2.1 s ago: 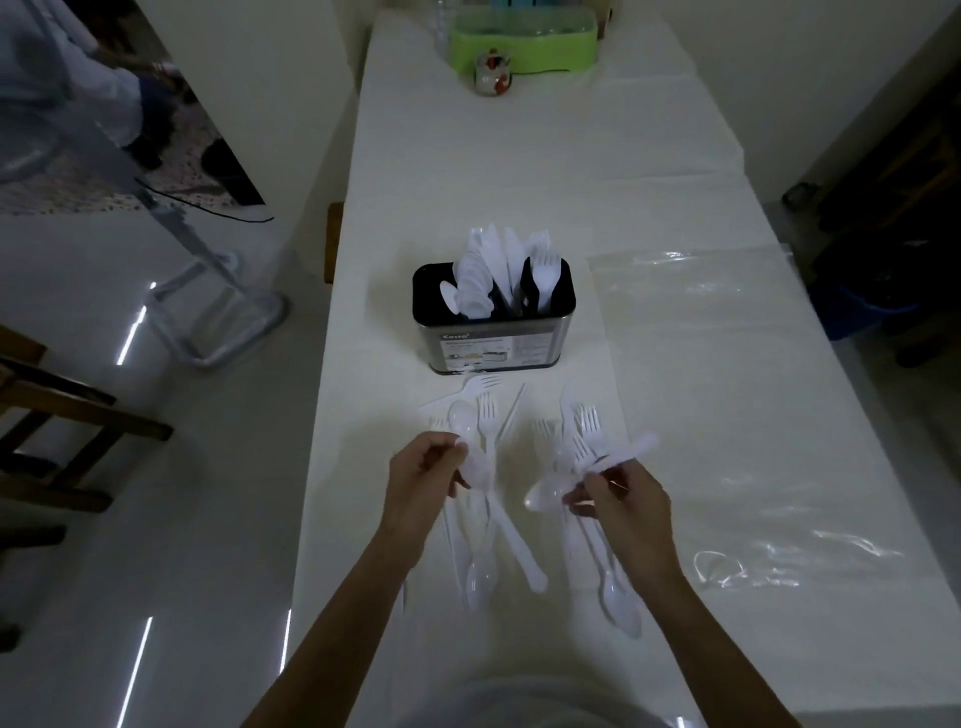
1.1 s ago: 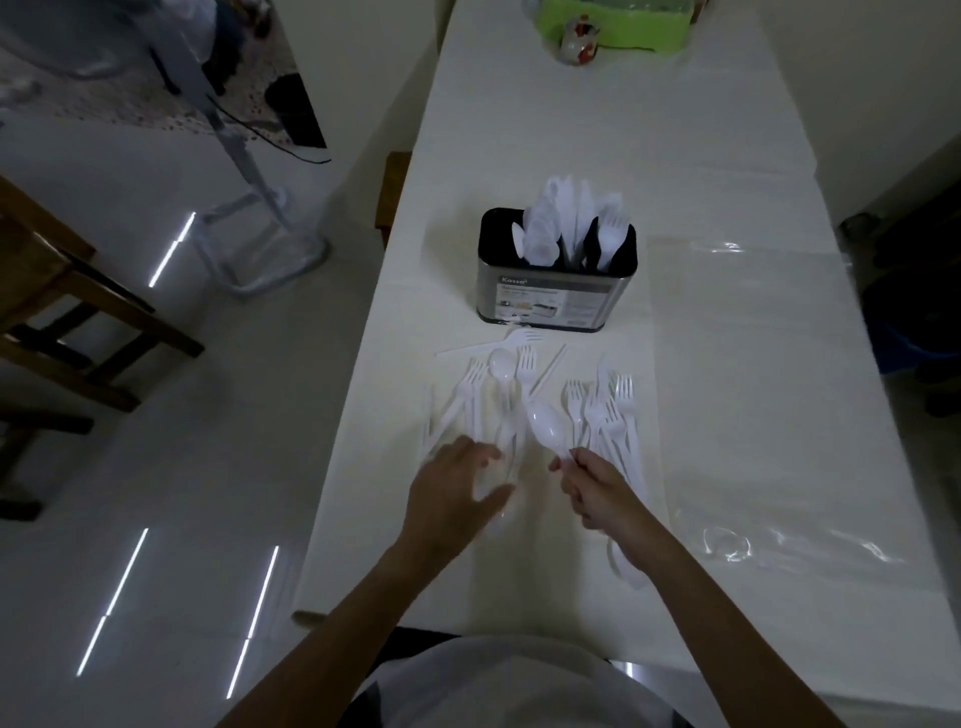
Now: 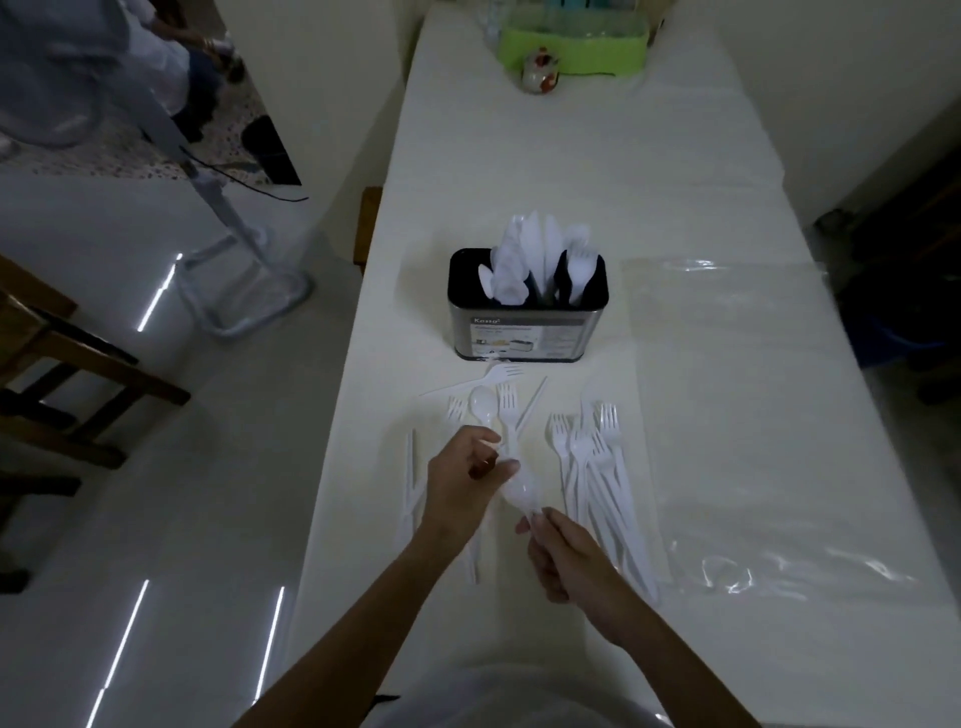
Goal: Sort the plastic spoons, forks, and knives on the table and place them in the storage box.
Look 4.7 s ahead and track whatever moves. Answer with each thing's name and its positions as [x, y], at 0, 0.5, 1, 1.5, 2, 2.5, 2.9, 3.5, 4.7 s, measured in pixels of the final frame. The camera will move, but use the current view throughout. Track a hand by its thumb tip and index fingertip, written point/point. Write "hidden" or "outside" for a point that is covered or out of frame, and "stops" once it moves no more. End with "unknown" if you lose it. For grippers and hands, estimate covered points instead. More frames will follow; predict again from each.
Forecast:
bunch of white plastic spoons: [530, 510] [589, 498] [561, 488] [548, 523] [734, 613] [747, 610] [759, 617] [744, 604] [551, 518]
white plastic spoon: [483, 413] [495, 423] [527, 487] hidden hidden hidden hidden hidden hidden
pair of white plastic spoons: [618, 584] [618, 584] [618, 584] [618, 584] [618, 584] [623, 583] [626, 587] [620, 586] [522, 535]
left hand: [511, 459]/[499, 450] [498, 410]/[480, 398] [515, 450]/[511, 446] [543, 492]/[548, 466] [601, 580]/[649, 574] [631, 592]/[642, 576] [637, 591]/[689, 580] [629, 591]/[632, 580] [520, 493]/[517, 513]
right hand: [534, 518]/[519, 541] [591, 511]/[573, 530] [557, 501]/[538, 513] [550, 538]/[539, 567] [718, 628]/[707, 653] [729, 623]/[713, 640] [739, 625]/[722, 641] [726, 612]/[703, 621] [536, 524]/[510, 546]

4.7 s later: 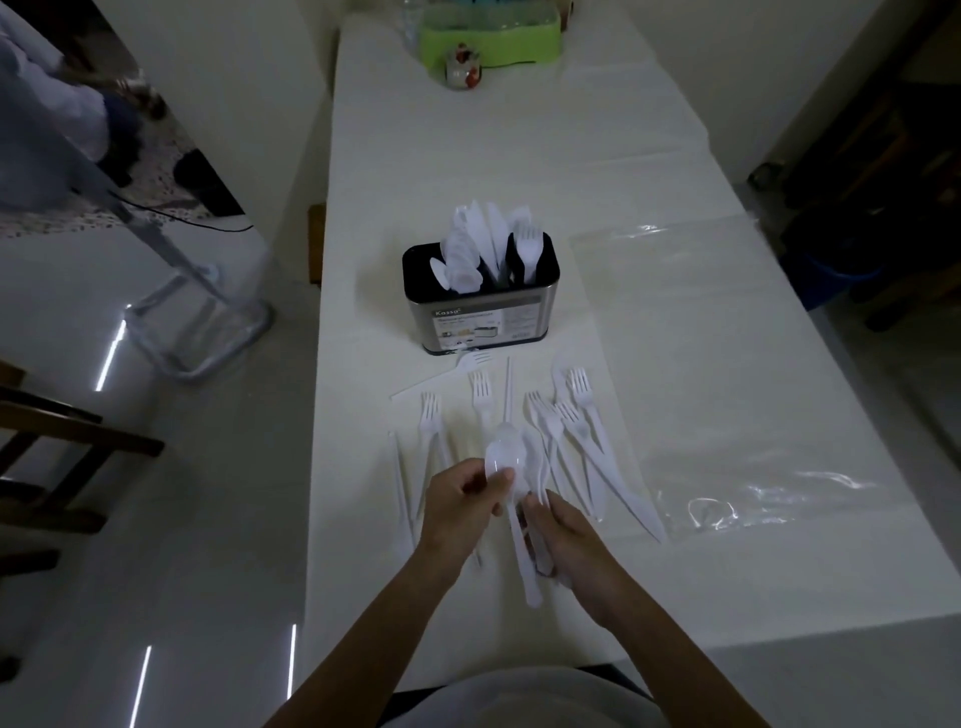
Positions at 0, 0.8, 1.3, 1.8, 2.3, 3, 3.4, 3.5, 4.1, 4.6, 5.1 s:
bunch of white plastic spoons: [539, 488] [542, 484] [544, 493] [557, 493] [552, 485] [554, 486] [555, 485] [551, 486] [549, 494] [556, 491] [558, 507]
pair of white plastic spoons: [515, 510] [512, 510] [515, 523] [523, 516] [535, 503] hidden hidden hidden hidden hidden hidden
left hand: [507, 470]/[506, 489] [498, 462]/[509, 463] [498, 471]/[509, 468] [508, 461]/[509, 474] [519, 462]/[523, 450] [539, 451]/[526, 436] [535, 443]/[528, 445] [522, 440]/[520, 434] [529, 450]/[538, 420] [535, 437]/[550, 430] [534, 430]/[548, 432]
right hand: [525, 496]/[505, 522] [534, 495]/[541, 527] [533, 505]/[556, 545] [549, 505]/[535, 523] [548, 487]/[534, 522] [533, 501]/[538, 522] [528, 499]/[542, 525] [528, 503]/[537, 524] [540, 507]/[527, 529] [544, 495]/[560, 532] [535, 472]/[522, 509]

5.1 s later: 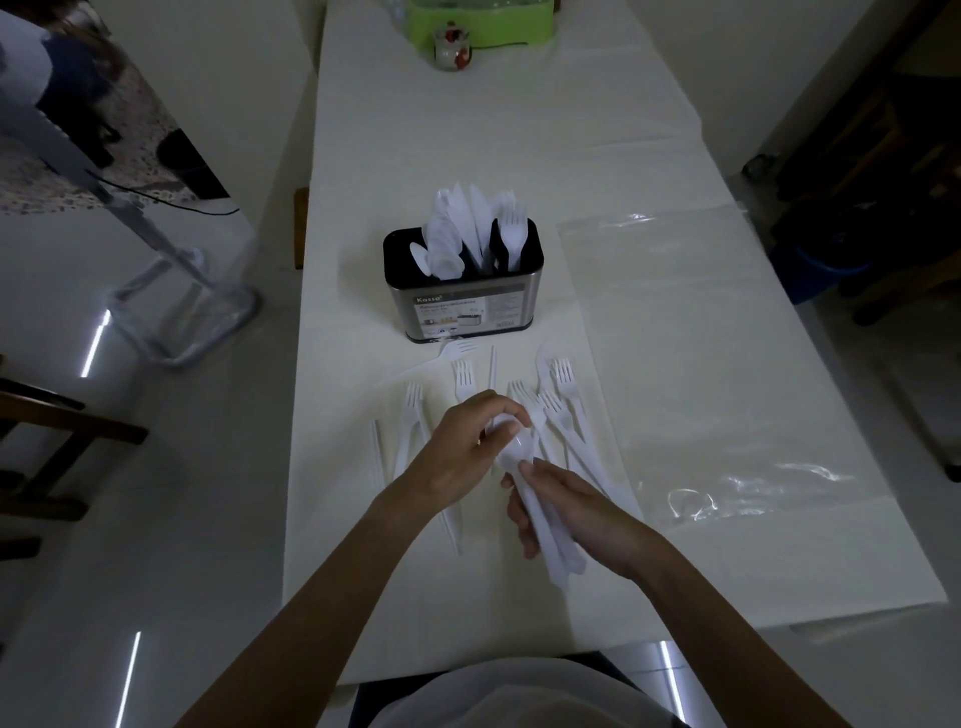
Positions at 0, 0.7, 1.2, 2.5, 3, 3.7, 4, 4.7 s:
bunch of white plastic spoons: [538, 498] [503, 306] [470, 183] [418, 249] [430, 252] [444, 257] stops
white plastic knife: [380, 456] [380, 456] [380, 456] [380, 456] [380, 456] [380, 456] [367, 505] [383, 448]
left hand: [514, 421]/[528, 423] [414, 261]/[415, 245] [394, 265]/[388, 242] [392, 268]/[394, 240] [395, 268]/[392, 246] [356, 491]/[387, 472] [374, 480]/[379, 477] [405, 466]/[411, 445]
right hand: [513, 463]/[500, 500] [494, 289]/[494, 304] [455, 188]/[462, 203] [454, 255]/[419, 215] [445, 278]/[418, 236] [483, 481]/[439, 489] [483, 484]/[453, 494] [489, 426]/[494, 433]

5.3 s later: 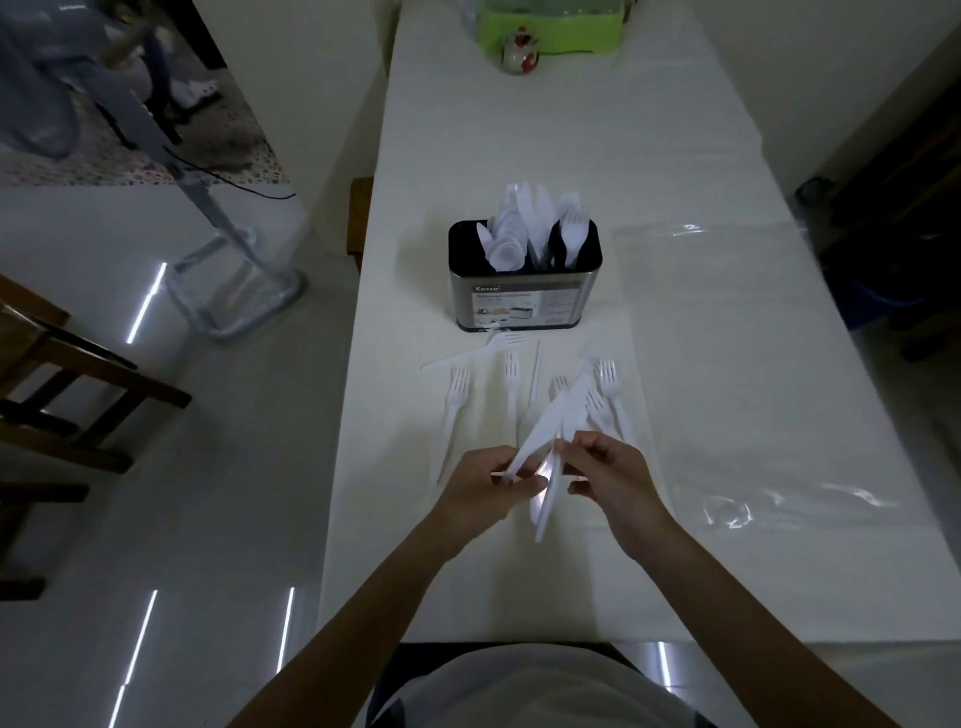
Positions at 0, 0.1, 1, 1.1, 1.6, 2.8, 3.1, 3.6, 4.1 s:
bunch of white plastic knives: [560, 458] [571, 449] [586, 469] [592, 477] [570, 484] [642, 428] [698, 419] [670, 441] [684, 510]
white plastic knife: [536, 438] [533, 438] [520, 421] [525, 451] [547, 470] hidden hidden hidden hidden
white plastic knife: [533, 383] [533, 383] [533, 383] [533, 383] [533, 383] [539, 399] [518, 390] [581, 469] [549, 484]
white plastic knife: [639, 481] [639, 481] [639, 481] [639, 481] [639, 481] [632, 465] [650, 457] [586, 427] [568, 466]
left hand: [539, 474]/[541, 475] [530, 469]/[538, 470] [509, 433]/[530, 447] [511, 453]/[534, 461] [533, 448]/[530, 424] [521, 409]/[520, 407] [500, 386]/[504, 383] [568, 446]/[575, 445] [537, 425]/[534, 435]
right hand: [559, 444]/[555, 449] [574, 439]/[570, 447] [576, 479]/[562, 503] [579, 490]/[564, 508] [559, 487]/[534, 507] [641, 443]/[651, 459] [682, 418]/[670, 427] [624, 441]/[609, 453] [659, 485]/[628, 490]

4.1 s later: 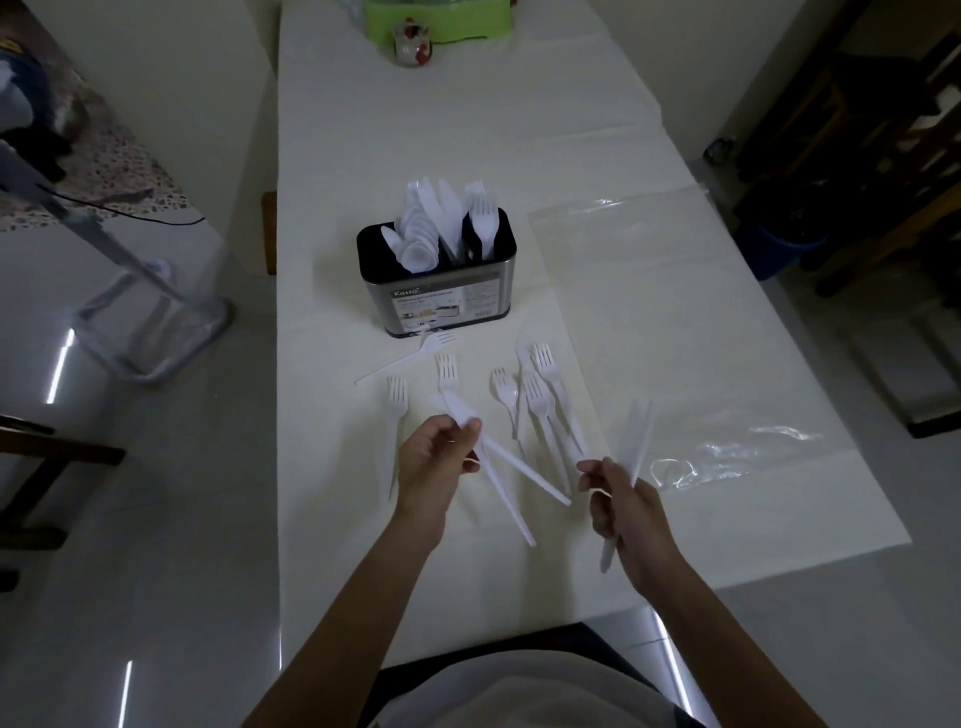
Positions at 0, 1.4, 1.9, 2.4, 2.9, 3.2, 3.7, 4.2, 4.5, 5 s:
bunch of white plastic knives: [629, 480] [618, 461] [701, 436] [590, 467] [552, 405] [585, 406] [584, 431] [595, 446] [614, 426] [575, 370]
white plastic knife: [529, 368] [507, 354] [495, 402] [464, 478] [455, 496] [468, 484] [542, 458] [565, 454] [491, 465] [517, 460]
white plastic fork: [550, 432] [550, 432] [608, 426] [524, 482] stops
white plastic fork: [559, 390] [559, 390] [559, 390] [559, 390] [524, 424] [512, 424] stops
left hand: [477, 423]/[474, 434] [514, 366]/[506, 357] [484, 390]/[492, 385] [444, 439]/[448, 439] [433, 458]/[436, 457] [455, 443]/[460, 440] [532, 457]/[525, 458] [535, 449]/[527, 459] [517, 432]/[515, 455] [525, 433]/[533, 446]
right hand: [603, 460]/[575, 471] [595, 489]/[604, 496] [654, 449]/[663, 473] [570, 477]/[580, 500] [552, 423]/[570, 430] [580, 431]/[591, 444] [564, 458]/[568, 473] [567, 449]/[554, 467] [584, 432]/[554, 414] [556, 360]/[545, 387]

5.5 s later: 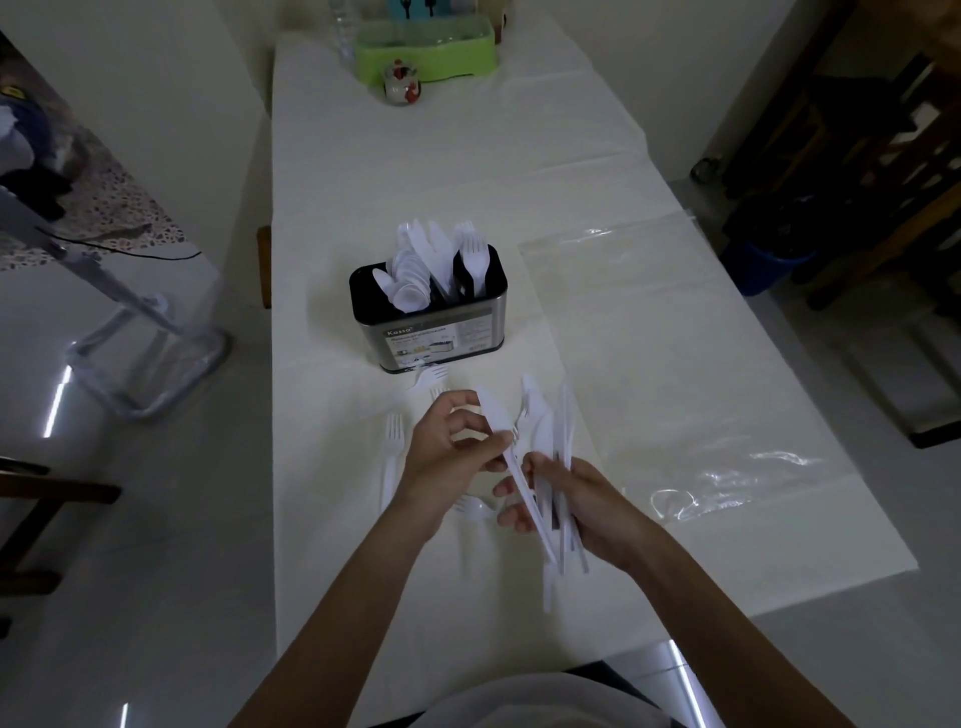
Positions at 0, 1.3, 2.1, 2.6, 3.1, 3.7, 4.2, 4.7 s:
bunch of white plastic knives: [554, 473] [548, 512] [518, 497] [539, 467] [492, 197] [438, 240] [431, 241] [423, 241]
left hand: [511, 435]/[492, 404] [445, 393]/[522, 405] [426, 357]/[508, 362] [367, 316]/[413, 299] [352, 284]/[358, 276] [355, 292]/[359, 282] [353, 291]/[359, 281] [351, 328]/[364, 315]
right hand: [527, 455]/[500, 480] [494, 486]/[534, 503] [474, 459]/[509, 482] [491, 416]/[523, 436] [476, 151]/[481, 187] [421, 237]/[440, 215] [415, 238]/[407, 204] [432, 251]/[438, 203]

